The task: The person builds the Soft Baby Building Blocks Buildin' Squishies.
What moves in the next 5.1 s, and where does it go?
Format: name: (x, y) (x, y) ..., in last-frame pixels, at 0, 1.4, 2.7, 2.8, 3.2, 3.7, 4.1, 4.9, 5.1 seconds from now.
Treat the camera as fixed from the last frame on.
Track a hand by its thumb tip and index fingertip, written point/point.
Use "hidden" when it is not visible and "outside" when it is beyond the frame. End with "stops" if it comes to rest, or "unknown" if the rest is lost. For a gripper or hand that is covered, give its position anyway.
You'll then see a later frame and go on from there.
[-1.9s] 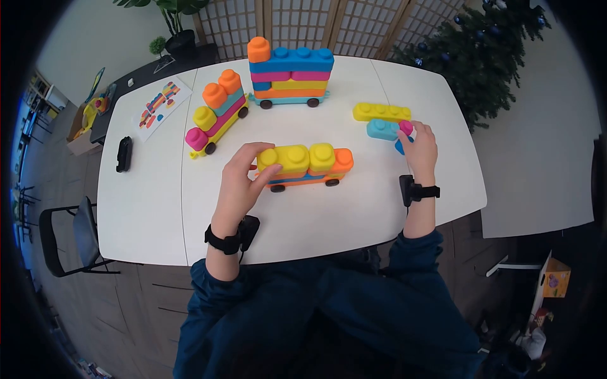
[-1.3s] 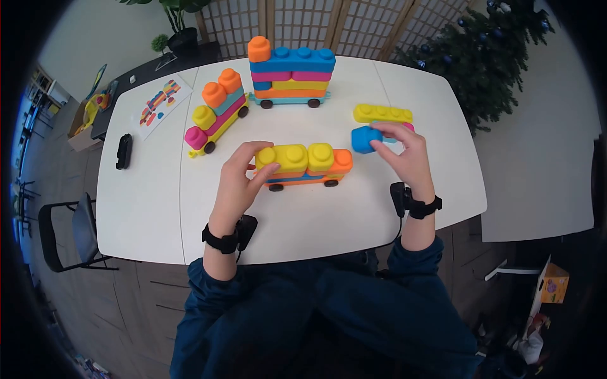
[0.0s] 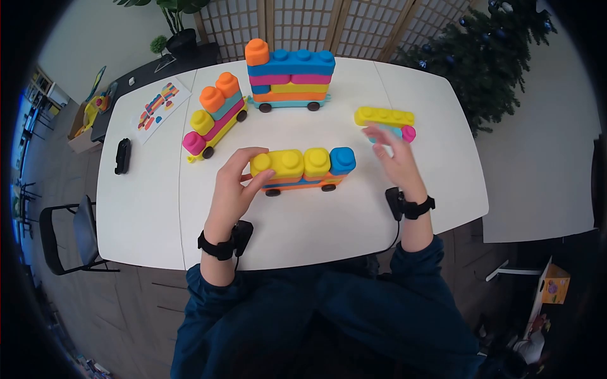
long yellow four-stud block: (384, 117) (302, 150) (295, 161) (295, 163) (301, 176) stops
light blue two-stud block: (385, 134) (385, 134) (385, 134) (385, 134) (385, 134) (384, 135) (369, 107) (309, 149) (310, 147)
left hand: (272, 169)/(265, 149) (260, 165)/(249, 127) (271, 163)/(264, 138) (271, 163)/(264, 138) (270, 162)/(263, 139) (269, 162)/(263, 139) (273, 162)/(262, 138) stops
right hand: (369, 141)/(370, 123) (323, 153)/(331, 133) (317, 158)/(328, 142) (317, 157)/(328, 142) (367, 125)/(372, 110) (388, 140)/(391, 125) (371, 122)/(378, 101) (319, 163)/(311, 132) (320, 163)/(312, 132)

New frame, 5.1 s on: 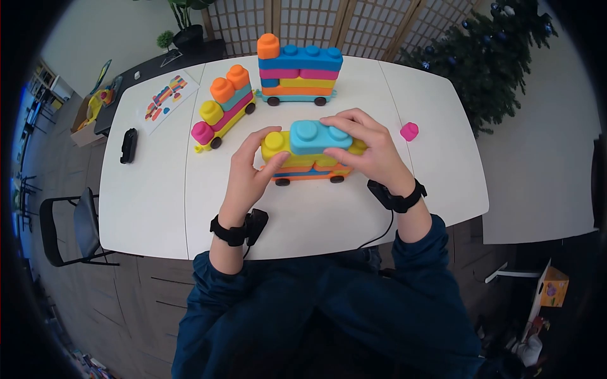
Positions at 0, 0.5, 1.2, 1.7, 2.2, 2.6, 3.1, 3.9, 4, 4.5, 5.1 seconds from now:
small dark blue block: (349, 162) (349, 162) (349, 162) (349, 162) (349, 162) (353, 162) (406, 137) (397, 126) (397, 127) (400, 125) (402, 124)
long yellow four-stud block: (314, 156) (314, 156) (314, 156) (314, 156) (314, 156) (321, 158) (393, 107) (381, 99) stops
light blue two-stud block: (321, 136) (320, 136) (320, 136) (320, 136) (320, 136) (323, 137) (398, 93) (389, 85) stops
small pink block: (409, 131) (409, 131) (398, 117) (369, 135) (367, 138) (369, 136) (432, 118) (417, 107) stops
orange toy wagon with stacked blocks: (309, 171) (309, 171) (309, 171) (309, 171) (309, 171) (314, 172) (378, 126) (370, 116) stops
left hand: (287, 152)/(278, 129) (287, 152)/(278, 129) (287, 151)/(278, 129) (287, 151)/(278, 128) (287, 151)/(277, 125) (286, 167)/(268, 133) (364, 106)/(351, 71) (271, 95)/(265, 68) (235, 103)/(227, 74) (204, 129)/(208, 90) (196, 136)/(176, 109)
right hand: (329, 152)/(323, 121) (396, 113)/(402, 98) (391, 122)/(398, 104) (360, 148)/(362, 119) (354, 158)/(352, 117) (346, 178)/(337, 147) (384, 150)/(389, 130) (381, 139)/(386, 129) (380, 138)/(386, 129) (384, 136)/(389, 125) (398, 145)/(412, 126)

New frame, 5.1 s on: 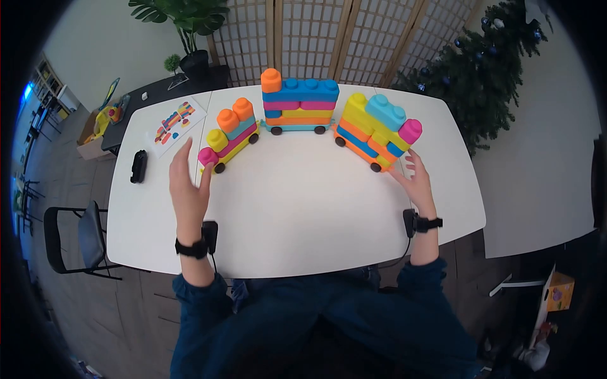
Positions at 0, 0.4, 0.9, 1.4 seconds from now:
left hand: (206, 163)/(188, 137) (161, 229)/(152, 227) (153, 235)/(147, 233) (137, 239)/(130, 239)
right hand: (392, 169)/(406, 150) (450, 212)/(447, 212) (455, 215)/(444, 216) (457, 213)/(447, 212)

